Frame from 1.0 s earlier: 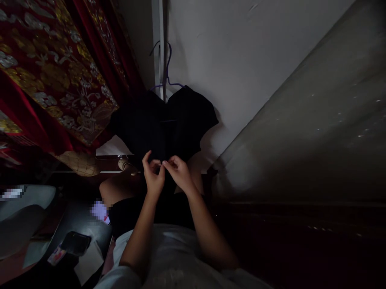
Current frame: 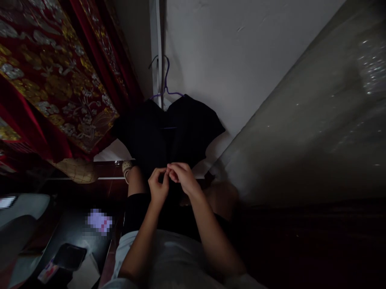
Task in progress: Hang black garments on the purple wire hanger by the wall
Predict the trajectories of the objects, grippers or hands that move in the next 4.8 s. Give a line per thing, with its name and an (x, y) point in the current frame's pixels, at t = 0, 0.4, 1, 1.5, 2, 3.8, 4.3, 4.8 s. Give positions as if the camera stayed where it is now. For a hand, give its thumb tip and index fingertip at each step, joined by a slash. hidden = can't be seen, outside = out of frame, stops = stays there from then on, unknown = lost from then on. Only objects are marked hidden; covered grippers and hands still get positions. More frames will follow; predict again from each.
black short-sleeved top: (168, 140) (163, 141) (162, 142) (168, 139) (172, 142) (172, 135) (170, 161) (165, 176)
left hand: (167, 170)/(168, 170) (176, 175)/(176, 177) (174, 174)/(174, 174) (163, 142)/(162, 135) (170, 116)/(168, 116) unknown
right hand: (168, 162)/(168, 170) (171, 82)/(162, 99) (169, 127)/(168, 117) (171, 123)/(171, 119) (171, 119)/(176, 115) (169, 150)/(171, 157) (175, 170)/(176, 172) unknown

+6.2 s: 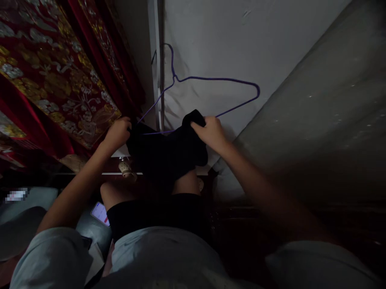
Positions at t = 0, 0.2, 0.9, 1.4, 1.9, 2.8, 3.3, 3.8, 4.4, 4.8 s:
black short-sleeved top: (166, 155) (163, 152) (184, 144) (180, 143) (181, 126) (157, 156) (170, 141) (165, 142) (164, 138) (161, 137)
purple wire hanger: (176, 81) (174, 80) (161, 81) (165, 84) (179, 57) (129, 117) (159, 83) (156, 89) stops
left hand: (126, 132)/(132, 133) (133, 118)/(140, 119) (131, 101)/(136, 101) (146, 95)/(144, 102) (134, 91)/(132, 82) (128, 118)/(125, 119) (153, 153)/(159, 142) (166, 168)/(166, 171) (165, 177)/(154, 164) (162, 179)/(159, 174)
right hand: (191, 123)/(199, 130) (182, 126)/(189, 134) unknown

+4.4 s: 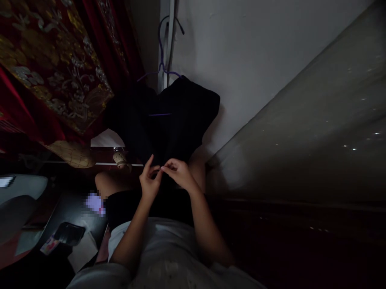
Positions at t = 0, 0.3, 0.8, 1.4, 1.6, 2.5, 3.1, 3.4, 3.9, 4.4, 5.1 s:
black short-sleeved top: (164, 128) (161, 128) (163, 127) (158, 128) (159, 122) (167, 127) (160, 169) (177, 159) (170, 148) (164, 146) (169, 136)
left hand: (164, 170)/(152, 156) (160, 172)/(157, 166) (161, 173)/(160, 168) (174, 171)/(175, 168) (176, 155)/(178, 149) (121, 147)/(127, 148) (156, 149)/(158, 148) (157, 167)/(163, 167) (136, 165)/(131, 170) (121, 117)/(127, 119) (124, 89)/(127, 80)
right hand: (162, 167)/(164, 168) (161, 169)/(162, 172) (161, 170)/(164, 173) (176, 93)/(171, 104) (179, 93)/(174, 108) (166, 157)/(167, 165) (159, 159)/(154, 157) (176, 130)/(171, 131) (184, 107)/(194, 114) (187, 113)/(199, 118) (206, 81)/(194, 98)

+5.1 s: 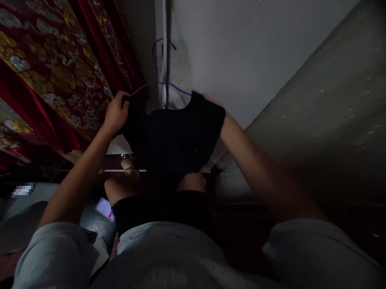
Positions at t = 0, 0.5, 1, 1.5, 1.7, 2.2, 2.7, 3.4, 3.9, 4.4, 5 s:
black short-sleeved top: (172, 140) (172, 137) (175, 137) (172, 183) (158, 193) (172, 135) (172, 141) (167, 135) (168, 129) (171, 134) (167, 140)
purple wire hanger: (157, 81) (154, 79) (131, 83) (162, 140) (162, 143) (183, 66) (169, 81) stops
left hand: (129, 102)/(132, 94) (136, 92)/(140, 93) (138, 83)/(137, 92) (180, 136)/(186, 142) (184, 142)/(195, 130) (121, 114)/(129, 113) (160, 146)/(160, 141) (163, 169)/(164, 167) (169, 160)/(168, 159) (179, 160)/(175, 162) (167, 104)/(167, 105)

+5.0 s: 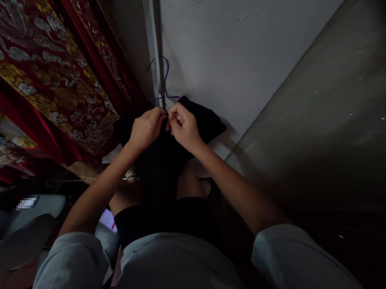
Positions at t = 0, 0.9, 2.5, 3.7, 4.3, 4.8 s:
black short-sleeved top: (166, 149) (178, 137) (171, 155) (179, 146) (184, 147) (162, 183)
purple wire hanger: (165, 94) (165, 94) (178, 89) (164, 95) (168, 85) (148, 123)
left hand: (164, 115)/(164, 114) (142, 163)/(143, 165) (136, 139)/(135, 142) (141, 103)/(144, 107) (152, 97)/(152, 96) (147, 121)/(157, 129)
right hand: (167, 118)/(168, 121) (176, 151)/(173, 141) (198, 123)/(211, 128) unknown

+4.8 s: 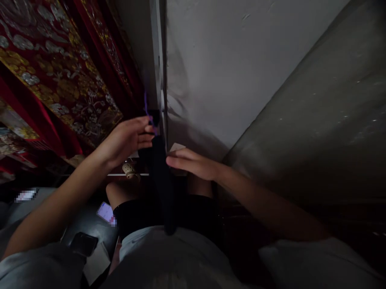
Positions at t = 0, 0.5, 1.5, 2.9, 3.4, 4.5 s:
black short-sleeved top: (162, 177) (142, 167) (173, 145) (168, 134) (168, 135) (165, 136)
purple wire hanger: (149, 119) (123, 134) (162, 85) (160, 90) stops
left hand: (149, 116)/(157, 125) (111, 147)/(116, 150) (156, 161)/(161, 151) (169, 176)/(170, 179) (170, 175)/(171, 178) (170, 168)/(169, 169)
right hand: (163, 162)/(168, 170) (173, 142)/(172, 135) (222, 104)/(223, 105) (172, 173)/(172, 179) (170, 171)/(172, 178) (164, 92)/(164, 111)

